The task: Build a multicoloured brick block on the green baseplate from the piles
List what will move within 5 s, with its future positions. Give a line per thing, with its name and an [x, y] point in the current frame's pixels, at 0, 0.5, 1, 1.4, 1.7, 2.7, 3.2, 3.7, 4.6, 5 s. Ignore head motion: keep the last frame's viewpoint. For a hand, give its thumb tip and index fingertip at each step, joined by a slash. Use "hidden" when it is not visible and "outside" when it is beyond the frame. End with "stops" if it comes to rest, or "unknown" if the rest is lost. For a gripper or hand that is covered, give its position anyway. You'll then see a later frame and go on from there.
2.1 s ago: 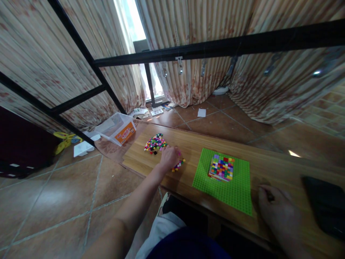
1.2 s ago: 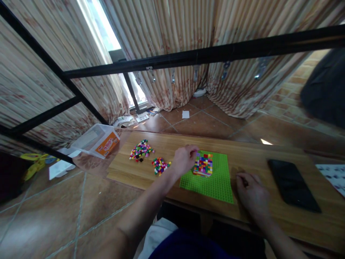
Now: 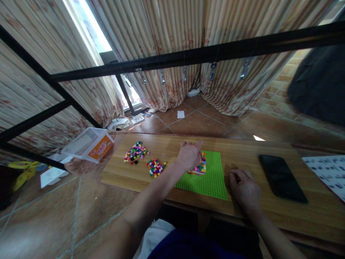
small red brick: hidden hidden hidden hidden hidden hidden hidden [159, 165] [189, 153] [199, 154]
left hand: [198, 153]/[203, 144] [198, 154]/[203, 145] [199, 152]/[203, 147] [200, 152]/[204, 151] [200, 152]/[204, 153] [201, 153]/[203, 151] [186, 147]/[190, 148] [162, 165]/[164, 167] [191, 153]/[194, 155] [198, 153]/[201, 155]

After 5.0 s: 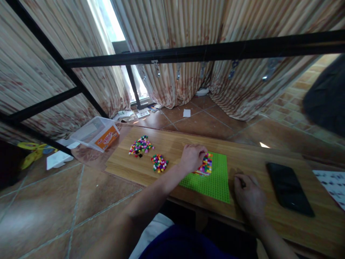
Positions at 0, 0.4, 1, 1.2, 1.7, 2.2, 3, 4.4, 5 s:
small green brick: hidden hidden hidden hidden hidden hidden [173, 157] hidden [203, 153]
left hand: [205, 153]/[207, 156] [205, 154]/[207, 155] [204, 153]/[206, 155] [204, 153]/[206, 155] [191, 151]/[197, 147] [159, 164]/[162, 164] [173, 159]/[175, 158] [203, 153]/[205, 152] [204, 153]/[205, 155]

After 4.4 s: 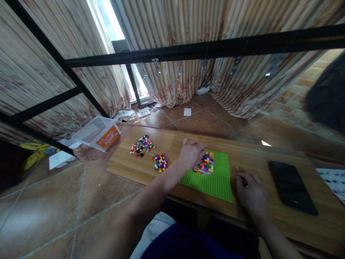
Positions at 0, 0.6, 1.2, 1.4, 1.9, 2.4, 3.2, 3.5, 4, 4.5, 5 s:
left hand: [205, 152]/[206, 151] [205, 151]/[206, 153] [204, 152]/[207, 154] [203, 152]/[207, 154] [204, 150]/[206, 155] [204, 150]/[206, 156] [160, 167]/[163, 166] [165, 170]/[166, 169] [165, 163]/[166, 164] [166, 163]/[168, 163] [179, 156]/[181, 157]

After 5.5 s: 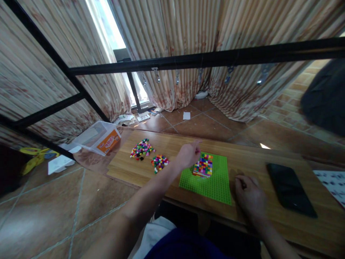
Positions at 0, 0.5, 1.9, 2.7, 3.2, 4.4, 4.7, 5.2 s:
small teal brick: hidden hidden hidden hidden hidden hidden [158, 165] [178, 162]
left hand: [198, 153]/[203, 143] [198, 153]/[205, 144] [198, 155]/[208, 151] [199, 153]/[204, 154] [194, 150]/[199, 147] [157, 172]/[160, 168] [159, 168]/[160, 165] [181, 164]/[179, 161]

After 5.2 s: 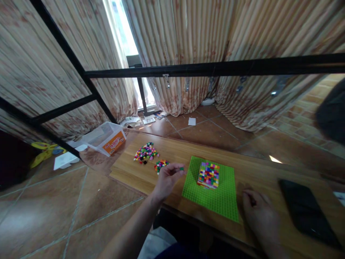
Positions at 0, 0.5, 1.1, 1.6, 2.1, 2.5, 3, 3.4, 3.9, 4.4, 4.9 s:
small teal brick: [182, 169] [198, 169] [205, 160] [204, 162] [206, 163] [206, 163] hidden hidden hidden hidden hidden
left hand: [186, 172]/[184, 168] [199, 171]/[200, 169] [202, 160]/[206, 160] [203, 160]/[208, 163] [204, 163]/[208, 164] [206, 163]/[209, 164] [207, 165]/[209, 165] [206, 164]/[209, 166] [205, 165]/[210, 167] [204, 162]/[209, 163] [181, 161]/[185, 161]

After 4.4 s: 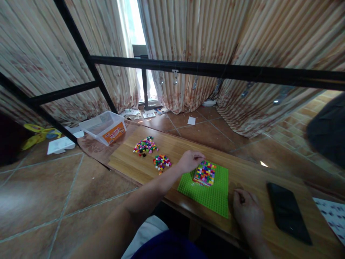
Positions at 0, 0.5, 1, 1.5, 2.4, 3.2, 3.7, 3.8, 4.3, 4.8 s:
small yellow brick: [160, 173] [160, 172] [160, 171] [160, 170] [200, 159] hidden hidden hidden hidden hidden
left hand: [202, 160]/[206, 161] [181, 157]/[184, 157] [162, 178]/[162, 176] [167, 168]/[169, 167] [197, 160]/[205, 158] [201, 161]/[203, 154] [202, 161]/[203, 158] [202, 161]/[204, 158] [200, 161]/[204, 162] [201, 161]/[204, 163]

